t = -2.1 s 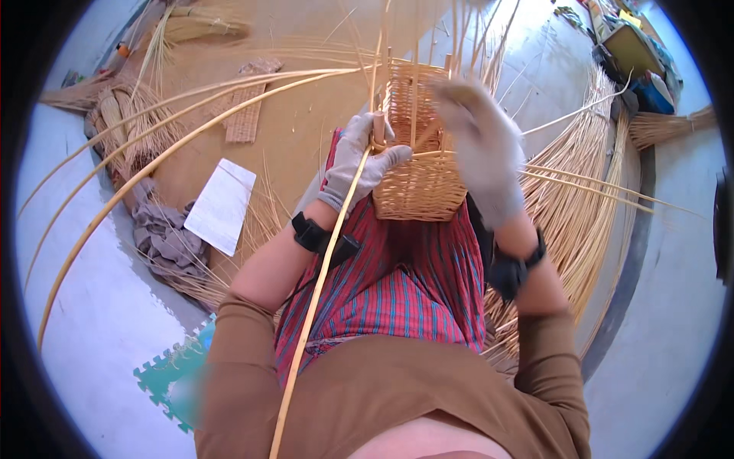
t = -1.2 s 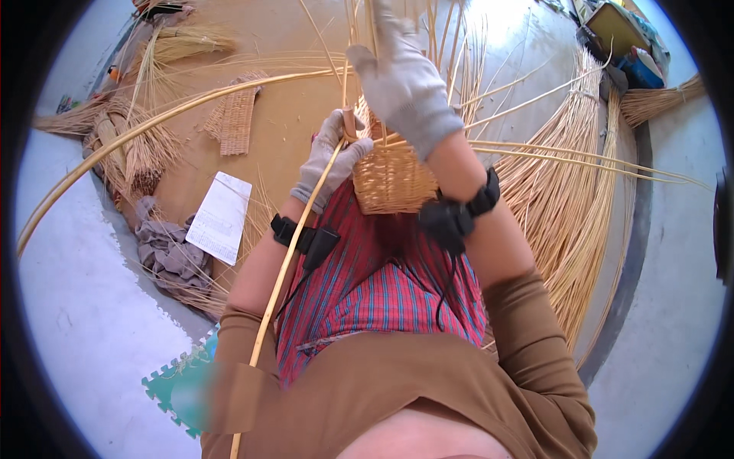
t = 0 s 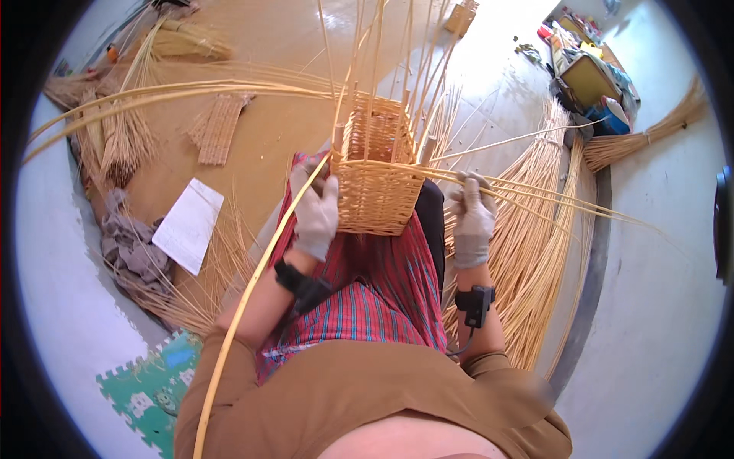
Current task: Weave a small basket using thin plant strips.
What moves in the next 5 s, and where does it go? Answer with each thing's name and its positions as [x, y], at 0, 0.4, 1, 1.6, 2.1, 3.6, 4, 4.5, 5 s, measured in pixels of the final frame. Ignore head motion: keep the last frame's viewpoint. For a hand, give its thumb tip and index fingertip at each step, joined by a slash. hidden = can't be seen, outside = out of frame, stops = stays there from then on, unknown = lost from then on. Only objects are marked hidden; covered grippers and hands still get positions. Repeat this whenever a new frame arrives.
small woven wicker basket: [376, 166] [375, 168] [362, 167] [371, 171] [362, 158] [376, 161] [372, 170] stops
thin plant weaving strip: [482, 180] [426, 99] [492, 139] [320, 178] [459, 88] hidden hidden hidden hidden
thin plant weaving strip: hidden hidden hidden hidden hidden [354, 65] [386, 117] [452, 188] [492, 197]
left hand: [335, 174]/[320, 154] [401, 159]/[395, 168] [410, 190]/[411, 140] [366, 149]/[371, 141] [459, 126]/[472, 104] [353, 176]/[338, 145] [355, 175]/[347, 145] [370, 155]/[368, 169] [380, 157]/[372, 169]
right hand: [473, 180]/[467, 176] [425, 99]/[432, 96] [481, 140]/[478, 139] [426, 132]/[428, 120] [395, 157]/[416, 142] [339, 71]/[338, 68] [400, 116]/[377, 118] [437, 178]/[419, 178] [385, 70]/[393, 40]

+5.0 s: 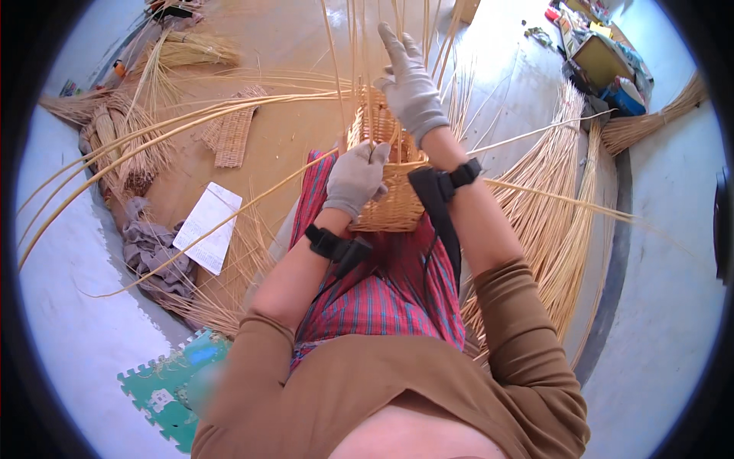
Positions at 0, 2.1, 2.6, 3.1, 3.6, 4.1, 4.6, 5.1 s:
thin plant weaving strip: hidden hidden [322, 70] [485, 148] [502, 139] [502, 138] [525, 127] [319, 167]
left hand: [388, 150]/[381, 162] [351, 170]/[349, 152] [355, 159]/[350, 154] [381, 136]/[354, 142] [412, 147]/[406, 159] [394, 149]/[390, 137] [405, 177]/[420, 138] [331, 138]/[346, 132]
right hand: [382, 63]/[387, 32] [441, 170]/[418, 167] [343, 75]/[342, 35] [433, 155]/[432, 145] [473, 131]/[479, 122] [509, 130]/[508, 124] [502, 128]/[491, 111] [412, 144]/[426, 130]

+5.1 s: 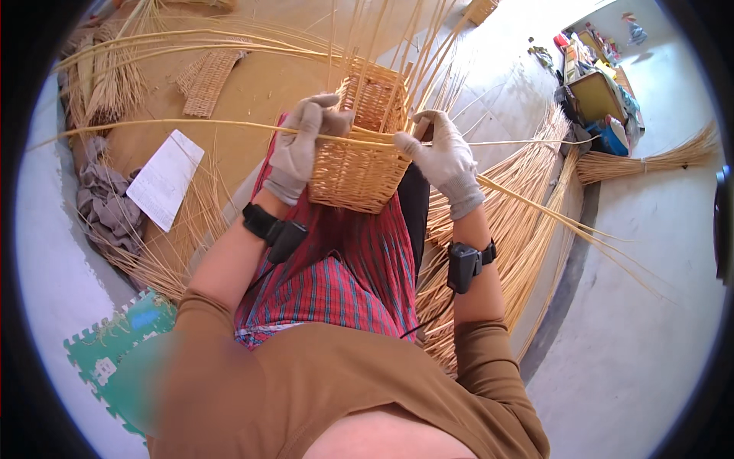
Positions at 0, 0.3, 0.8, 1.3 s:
small woven wicker basket: [362, 140] [371, 144] [368, 126] [387, 113]
thin plant weaving strip: [300, 132] [431, 52] [440, 92] hidden
left hand: [322, 103]/[339, 99] [434, 61]/[428, 59] [403, 162]/[426, 125] [415, 50]/outside
right hand: [404, 129]/[420, 118] [401, 126]/[425, 126] [427, 141]/[434, 129] [473, 108]/[478, 100]

